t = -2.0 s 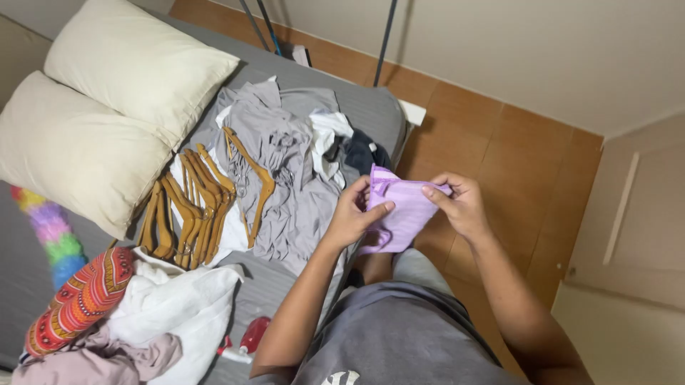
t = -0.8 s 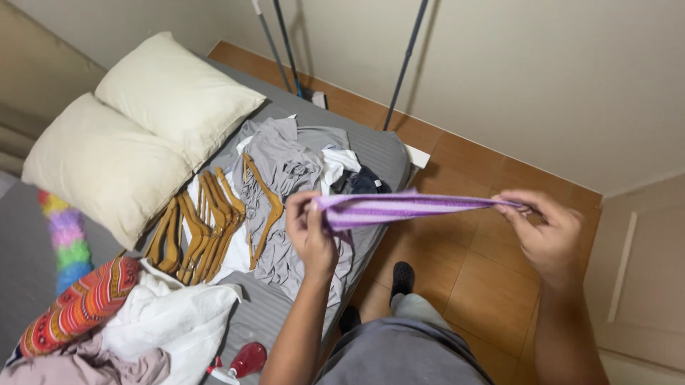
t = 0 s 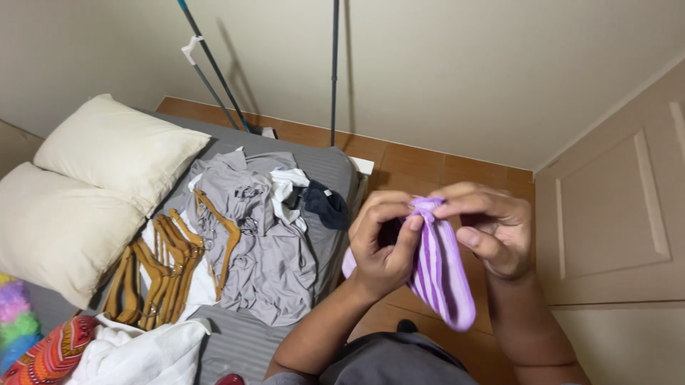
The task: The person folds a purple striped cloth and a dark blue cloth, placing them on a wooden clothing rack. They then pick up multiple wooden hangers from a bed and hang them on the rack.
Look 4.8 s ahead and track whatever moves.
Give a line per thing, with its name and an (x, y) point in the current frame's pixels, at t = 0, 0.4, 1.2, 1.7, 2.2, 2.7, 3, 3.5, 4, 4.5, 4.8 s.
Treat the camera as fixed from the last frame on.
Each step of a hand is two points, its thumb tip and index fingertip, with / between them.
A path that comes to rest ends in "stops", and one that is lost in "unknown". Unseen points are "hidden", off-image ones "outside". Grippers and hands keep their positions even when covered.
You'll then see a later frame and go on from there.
purple striped cloth: (437, 262) (504, 199) (454, 166) (473, 165) (504, 186) (438, 187) (454, 213) (474, 239) (421, 211) (427, 185) (399, 207)
left hand: (422, 219)/(412, 213) (494, 221)/(480, 209) (430, 203)/(442, 188) (399, 189)/(405, 182) (510, 186)/(508, 165) (402, 150)/(403, 142) (373, 188)/(365, 184) (470, 224)/(464, 211) (397, 176)/(391, 169) (411, 167)/(405, 169) (427, 183)/(431, 174)
right hand: (467, 235)/(444, 211) (524, 183)/(530, 175) (509, 134)/(501, 131) (549, 128)/(555, 120) (503, 161)/(500, 152) (494, 222)/(492, 220) (544, 206)/(557, 208) (465, 198)/(478, 196) (481, 198)/(480, 193) (453, 219)/(441, 202) (419, 196)/(424, 189)

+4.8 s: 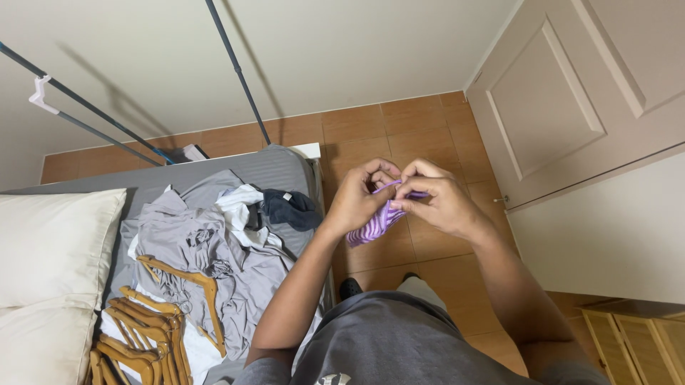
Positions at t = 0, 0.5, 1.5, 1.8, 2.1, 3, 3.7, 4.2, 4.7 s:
purple striped cloth: (378, 221) (396, 222) (457, 201) (475, 191) (452, 217) (578, 255) outside outside outside
left hand: (397, 187)/(398, 176) (388, 200)/(395, 155) (431, 189)/(432, 168) (448, 191)/(445, 155) (435, 213)/(420, 175) (468, 232)/(467, 233) outside/(676, 326) outside outside
right hand: (395, 206)/(397, 197) (398, 199)/(404, 189) (495, 173)/(497, 168) (479, 204)/(479, 154) (456, 179)/(455, 170) outside outside outside outside

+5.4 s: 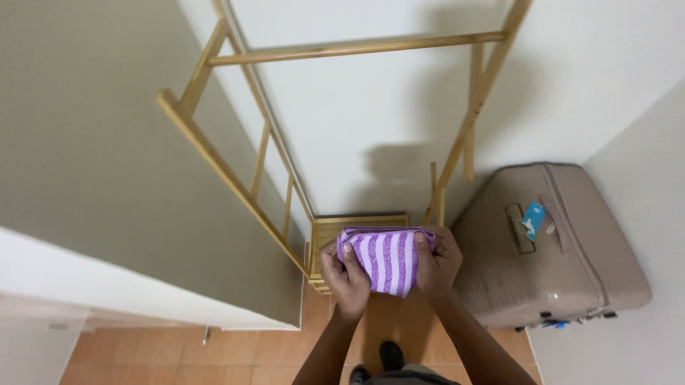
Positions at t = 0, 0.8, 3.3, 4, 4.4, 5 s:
purple striped cloth: (386, 258) (468, 148) outside outside outside outside
left hand: (346, 249)/(346, 246) (445, 137)/(428, 129) outside (365, 0)/outside outside outside/(394, 21)
right hand: (418, 239)/(418, 236) (495, 128)/(495, 131) unknown

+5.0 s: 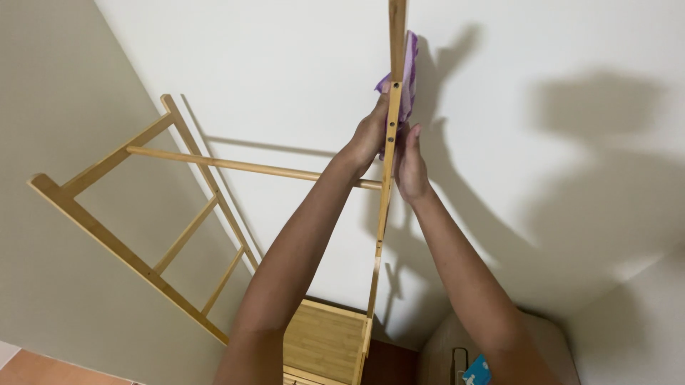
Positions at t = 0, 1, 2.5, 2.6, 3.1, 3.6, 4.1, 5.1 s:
left hand: (386, 88)/(401, 120) outside outside outside outside outside outside outside
right hand: (416, 127)/(382, 133) outside outside outside outside outside outside outside

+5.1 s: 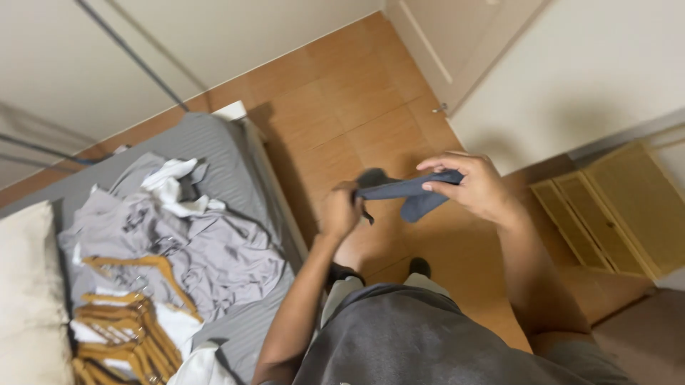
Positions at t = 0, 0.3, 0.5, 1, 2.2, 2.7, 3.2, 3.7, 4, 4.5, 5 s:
dark blue cloth: (417, 192) (447, 195) (479, 200) (462, 193) (434, 215) (515, 238) (547, 238) (515, 229) (480, 201) (483, 184) (540, 191)
left hand: (360, 197)/(358, 187) (364, 190)/(361, 188) (366, 192)/(362, 191) (389, 175)/(385, 173) (441, 200)/(447, 187) (495, 233)/(492, 217) (502, 243)/(499, 235) (470, 216)/(478, 203) (422, 177)/(425, 172) (416, 136)/(420, 127) (548, 177)/(575, 136)
right hand: (424, 188)/(421, 172) (518, 198)/(529, 193) (563, 186)/(574, 185) (546, 218)/(540, 201) (444, 200)/(447, 197) (532, 211)/(538, 202) (583, 221)/(588, 203) (553, 196)/(551, 185) (558, 176)/(559, 166) (587, 198)/(595, 193) (575, 208)/(609, 184)

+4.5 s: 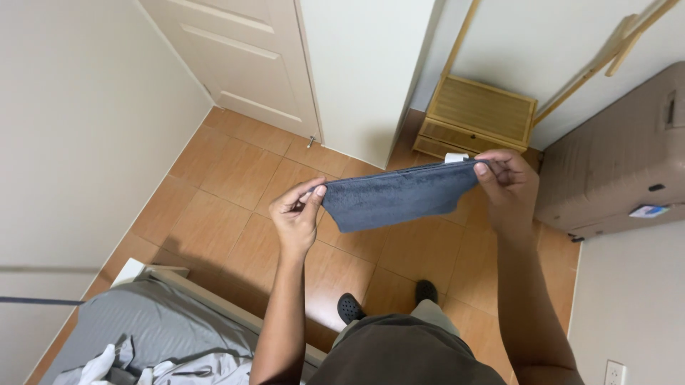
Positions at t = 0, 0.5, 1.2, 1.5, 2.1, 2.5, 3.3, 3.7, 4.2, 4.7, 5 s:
dark blue cloth: (398, 197) (442, 177) (641, 173) (650, 155) outside outside outside outside outside outside outside
left hand: (323, 189)/(321, 180) (439, 165)/(436, 126) (601, 178)/(599, 151) (597, 131)/(587, 136) outside outside outside outside outside outside outside
right hand: (476, 165)/(479, 158) (476, 175)/(485, 145) (658, 148)/(660, 143) outside outside outside outside outside outside outside outside

